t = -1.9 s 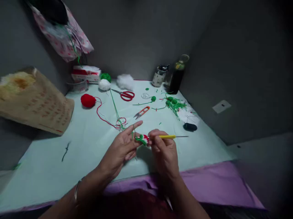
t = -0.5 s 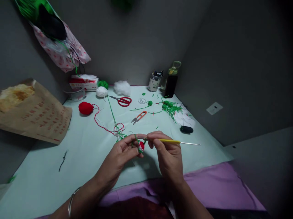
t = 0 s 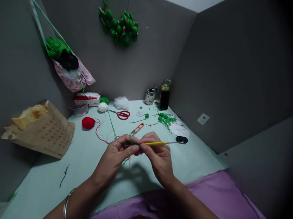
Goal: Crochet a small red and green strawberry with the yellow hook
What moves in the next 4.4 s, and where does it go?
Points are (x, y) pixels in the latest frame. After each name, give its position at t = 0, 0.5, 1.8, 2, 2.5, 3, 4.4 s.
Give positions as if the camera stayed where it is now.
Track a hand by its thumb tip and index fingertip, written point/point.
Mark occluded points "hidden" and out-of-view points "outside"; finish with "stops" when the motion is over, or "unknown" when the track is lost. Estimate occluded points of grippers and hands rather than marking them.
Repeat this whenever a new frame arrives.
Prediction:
yellow crochet hook: (156, 144) (116, 113) (137, 140) (149, 148) (153, 150) (154, 155) (157, 148)
small red and green crochet strawberry: (138, 151) (108, 119) (124, 146) (133, 151) (140, 149) (140, 154) (143, 153)
orange thread snips: (138, 128) (136, 130) (134, 138) stops
loose tangled green yarn: (125, 159) (115, 142) (116, 137) (110, 146) (112, 146) (114, 148) (118, 150)
left hand: (142, 146)/(140, 142) (106, 112)/(104, 110) (124, 136)/(121, 137) (133, 145)/(131, 140) (136, 149)/(134, 149) (142, 152)/(141, 153) (128, 149)/(128, 146)
right hand: (141, 145)/(137, 146) (139, 124)/(134, 123) (129, 154)/(129, 130) (138, 146)/(132, 142) (142, 149)/(144, 144) (141, 155)/(143, 153) (144, 147)/(146, 147)

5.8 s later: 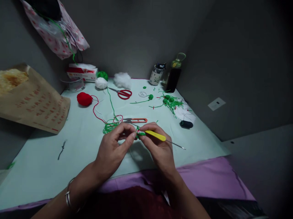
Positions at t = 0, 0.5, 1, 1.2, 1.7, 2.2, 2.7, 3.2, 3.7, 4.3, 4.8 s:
yellow crochet hook: (156, 136) (154, 140) (155, 142) (153, 143) (156, 144) (161, 140) (169, 138) (169, 138) (166, 138) (166, 145) (156, 166)
small red and green crochet strawberry: (140, 134) (139, 134) (139, 134) (138, 135) (136, 139) (141, 138) (156, 143) (156, 144) (151, 142) (146, 142) (139, 139)
loose tangled green yarn: (111, 128) (110, 127) (110, 128) (111, 128) (110, 128) (109, 127) (115, 130) (128, 128) (116, 131) (111, 128) (111, 127)
left hand: (136, 132)/(136, 135) (134, 136)/(137, 136) (137, 136)/(136, 134) (134, 136)/(135, 136) (134, 135)/(136, 134) (136, 134)/(132, 132) (120, 122)/(122, 123) (128, 127)/(125, 131) (118, 114)/(112, 125) (143, 141)/(146, 134) (144, 139)/(141, 117)
right hand: (140, 135)/(141, 132) (139, 134)/(138, 134) (140, 134)/(139, 134) (139, 136)/(137, 134) (141, 138)/(137, 134) (144, 138)/(146, 137) (158, 140)/(162, 139) (158, 143)/(162, 142) (155, 141)/(158, 141) (149, 142)/(150, 143) (145, 146)/(139, 139)

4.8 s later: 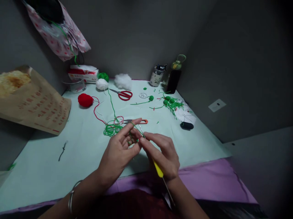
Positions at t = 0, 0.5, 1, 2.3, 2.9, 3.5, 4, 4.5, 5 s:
yellow crochet hook: (157, 168) (152, 172) (157, 182) (169, 151) (152, 166) (149, 170) (170, 165) (170, 175) (176, 172)
small red and green crochet strawberry: (140, 141) (138, 133) (134, 132) (134, 132) (133, 131) (135, 136) (135, 139) (134, 140) (132, 139)
loose tangled green yarn: (113, 129) (110, 126) (109, 126) (114, 125) (114, 125) (115, 125) (116, 126) (116, 126) (119, 126)
left hand: (146, 141)/(142, 119) (138, 133)/(135, 116) (132, 132)/(129, 117) (134, 133)/(132, 122) (135, 131)/(133, 120) (138, 135)/(136, 121) (141, 140)/(142, 123) (134, 140)/(140, 123) (129, 140)/(138, 132)
right hand: (146, 148)/(141, 141) (144, 151)/(136, 147) (145, 159)/(136, 150) (150, 142)/(139, 139) (142, 143)/(132, 139) (140, 148)/(133, 142) (150, 151)/(141, 144) (152, 161)/(143, 151) (153, 157)/(145, 152)

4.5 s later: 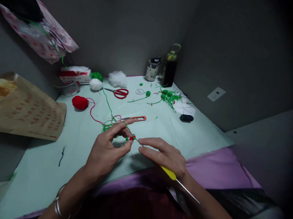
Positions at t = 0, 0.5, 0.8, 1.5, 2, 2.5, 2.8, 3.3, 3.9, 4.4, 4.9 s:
yellow crochet hook: (168, 172) (174, 168) (179, 163) (180, 159) (171, 138) (174, 140) (175, 140) (175, 145) (171, 164) (174, 150) (164, 143)
small red and green crochet strawberry: (130, 139) (128, 138) (131, 137) (134, 139) (134, 141) (141, 143) (138, 142) (139, 142) (141, 144) (142, 146) (143, 145)
left hand: (130, 139)/(135, 121) (125, 139)/(133, 131) (132, 138)/(135, 123) (138, 140)/(138, 122) (138, 141)/(140, 126) (142, 141)/(140, 127) (138, 138)/(137, 125) (139, 138)/(137, 135) (141, 141)/(138, 134) (142, 141)/(135, 119) (142, 142)/(135, 122)
right hand: (150, 159)/(138, 150) (151, 154)/(141, 151) (153, 152)/(145, 149) (156, 150)/(147, 148) (158, 137)/(153, 138) (157, 137)/(151, 136) (159, 136)/(153, 135) (156, 140)/(150, 139) (151, 149)/(143, 144) (153, 143)/(146, 142) (146, 140)/(141, 140)

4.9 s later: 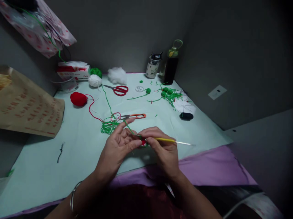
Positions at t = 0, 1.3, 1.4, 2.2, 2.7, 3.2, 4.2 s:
yellow crochet hook: (165, 141) (166, 136) (168, 134) (167, 140) (170, 157) (171, 153) (158, 144)
small red and green crochet strawberry: (143, 142) (151, 147) (153, 144) (142, 135) (139, 135) (139, 133) (136, 133)
loose tangled green yarn: (109, 127) (117, 120) (101, 124) (108, 126) stops
left hand: (142, 139)/(135, 119) (117, 114)/(119, 118) (122, 126)/(125, 124) (143, 135)/(128, 111) (140, 135)/(130, 111) (136, 135)/(124, 110) (138, 130)/(140, 119)
right hand: (146, 137)/(141, 137) (150, 141)/(152, 139) (152, 141)/(154, 137) (146, 134)/(143, 132) (147, 141)/(142, 137) (150, 140)/(144, 134) (141, 135)/(135, 132)

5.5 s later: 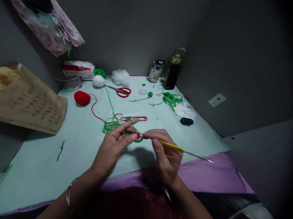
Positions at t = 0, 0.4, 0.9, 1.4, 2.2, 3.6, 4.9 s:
yellow crochet hook: (172, 147) (172, 147) (169, 153) (165, 147) (168, 159) (167, 155) (157, 139)
small red and green crochet strawberry: (139, 137) (139, 138) (139, 139) (138, 140) (138, 147) (141, 144) (152, 146)
left hand: (138, 133)/(138, 120) (138, 133)/(138, 118) (139, 135)/(135, 116) (139, 137)/(138, 118) (139, 145)/(139, 124) (141, 140)/(138, 124) (127, 128)/(130, 131)
right hand: (154, 140)/(146, 137) (154, 140)/(145, 138) (150, 143)/(141, 140) (148, 142)/(140, 141) (151, 152)/(142, 148) (148, 144)/(142, 142) (153, 140)/(153, 140)

